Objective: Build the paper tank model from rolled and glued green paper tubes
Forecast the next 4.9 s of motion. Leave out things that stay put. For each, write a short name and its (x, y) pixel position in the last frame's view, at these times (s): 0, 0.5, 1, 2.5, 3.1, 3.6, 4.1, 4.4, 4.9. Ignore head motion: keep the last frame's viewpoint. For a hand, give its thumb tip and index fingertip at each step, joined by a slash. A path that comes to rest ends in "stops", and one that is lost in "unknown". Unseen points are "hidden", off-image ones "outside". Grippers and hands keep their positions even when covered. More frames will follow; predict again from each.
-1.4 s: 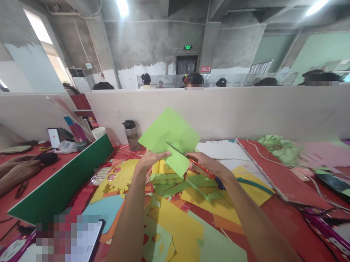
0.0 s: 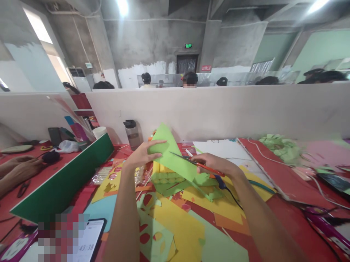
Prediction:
light green paper sheet (rolls into a tube): (171, 151) (170, 147) (172, 147) (176, 147) (176, 148) (182, 146) (178, 148) (178, 147) (183, 146)
left hand: (163, 155)/(167, 142) (164, 151)/(168, 142) (165, 152)/(168, 140) (169, 155)/(174, 142) (166, 153)/(171, 142) (168, 153)/(173, 142) (167, 152)/(172, 142) (167, 153)/(173, 143) (171, 154)/(176, 146)
right hand: (194, 171)/(191, 166) (194, 171)/(189, 165) (188, 168)/(191, 168) (189, 168)/(195, 168) (188, 169)/(189, 167) stops

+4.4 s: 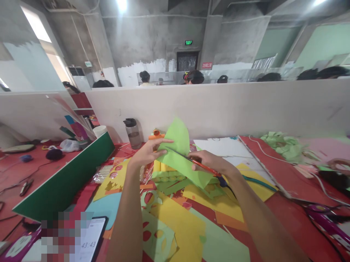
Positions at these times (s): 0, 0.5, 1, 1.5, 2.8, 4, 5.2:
light green paper sheet (rolls into a tube): (178, 146) (184, 144) (182, 143) (185, 144) (180, 149) (167, 149) (185, 138)
red-handled scissors: (191, 160) (190, 160) (190, 160) (190, 161) (189, 161) (206, 193) (198, 202)
light green paper strip: hidden hidden hidden hidden hidden (160, 184) (163, 222)
left hand: (168, 151)/(174, 141) (171, 152)/(176, 144) (169, 149)/(175, 143) (172, 153)/(178, 145) (174, 155)/(181, 147) (152, 153)/(160, 148) (144, 176)/(152, 167)
right hand: (188, 168)/(191, 166) (187, 167)/(191, 166) (187, 166)/(190, 165) (186, 169)/(189, 166) (186, 168)/(191, 167) (213, 202)/(205, 192) (189, 140)/(190, 134)

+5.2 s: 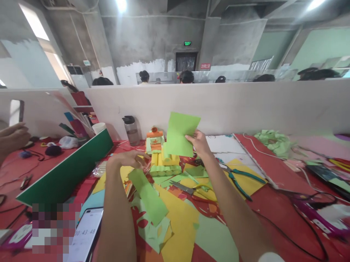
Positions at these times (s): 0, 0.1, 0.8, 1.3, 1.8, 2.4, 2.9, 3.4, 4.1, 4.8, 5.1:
light green paper sheet (rolls into a tube): (181, 134) (177, 137) (168, 144) (169, 144) (171, 147) (171, 148) (172, 148) (172, 150) (170, 146) (168, 141) (169, 139)
left hand: (142, 169)/(149, 162) (147, 162)/(150, 155) (156, 133)/(159, 131) (165, 139)/(162, 134) (165, 137)/(164, 135) (169, 138)/(165, 134) (170, 140)/(169, 134) (170, 139)/(169, 133) (168, 137)/(166, 133) stops
right hand: (184, 135)/(186, 130) (182, 135)/(182, 130) (183, 142)/(175, 140) (178, 136)/(174, 132) (175, 137)/(175, 132) (177, 136)/(175, 130) (177, 134)/(175, 132) (175, 138)/(174, 135) (177, 137)/(173, 129) (175, 139)/(173, 136) (182, 134)/(176, 132)

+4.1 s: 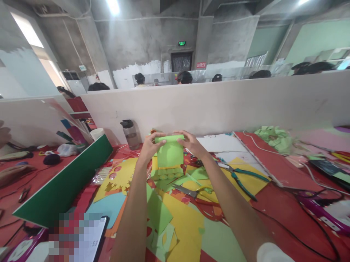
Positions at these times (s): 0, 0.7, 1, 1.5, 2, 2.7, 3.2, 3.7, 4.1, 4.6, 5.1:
light green paper sheet (rolls into a tube): (170, 149) (169, 144) (169, 142) (171, 142) (172, 141) (178, 144) (176, 148) (176, 147) (173, 147) (176, 150) (175, 146)
left hand: (168, 140)/(166, 136) (168, 141)/(166, 137) (166, 141)/(165, 138) (167, 141)/(166, 135) (168, 140)/(164, 129) (162, 138)/(165, 128) (164, 149)/(170, 143) (161, 149)/(170, 138) (158, 148)/(170, 140) (160, 147)/(171, 142) (157, 147)/(165, 135)
right hand: (177, 140)/(172, 132) (176, 142)/(173, 139) (182, 136)/(176, 134) (180, 142)/(176, 137) (180, 139)/(176, 134) (180, 146)/(174, 139) (180, 148)/(175, 142) (182, 152)/(173, 144) (180, 151)/(172, 143) (180, 154)/(173, 146) (179, 151)/(171, 142)

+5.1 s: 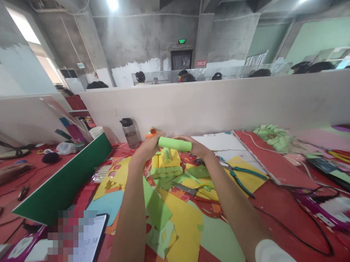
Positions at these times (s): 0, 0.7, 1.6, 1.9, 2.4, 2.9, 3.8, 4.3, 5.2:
light green paper sheet (rolls into a tube): (175, 144) (174, 143) (171, 141) (172, 140) (173, 139) (173, 132) stops
left hand: (157, 145)/(164, 134) (158, 142)/(164, 144) (161, 143)/(164, 139) (161, 142)/(165, 137) (165, 139)/(166, 136) (175, 137)/(172, 134) (168, 130)/(162, 128) (170, 131)/(168, 130) (174, 135)/(171, 133)
right hand: (179, 149)/(171, 141) (180, 144)/(175, 142) (180, 140)/(175, 135) (178, 141)/(173, 134) (179, 141)/(174, 136) (178, 138)/(172, 130) (176, 139)/(171, 130) stops

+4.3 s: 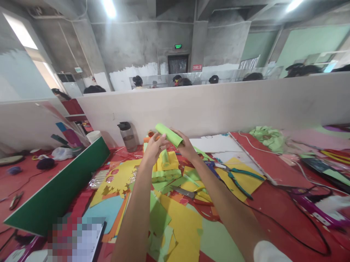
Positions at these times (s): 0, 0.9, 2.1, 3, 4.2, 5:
light green paper sheet (rolls into a tube): (169, 135) (169, 135) (166, 135) (177, 128) (192, 139) (193, 136)
left hand: (168, 134)/(165, 134) (171, 139)/(169, 136) (174, 138)/(173, 136) (175, 143)/(182, 137) (184, 147)/(189, 141) (178, 145)/(186, 137)
right hand: (173, 141)/(168, 129) (174, 142)/(168, 131) (175, 146)/(171, 130) (179, 140)/(181, 123) (193, 122)/(194, 131) (195, 121)/(197, 129)

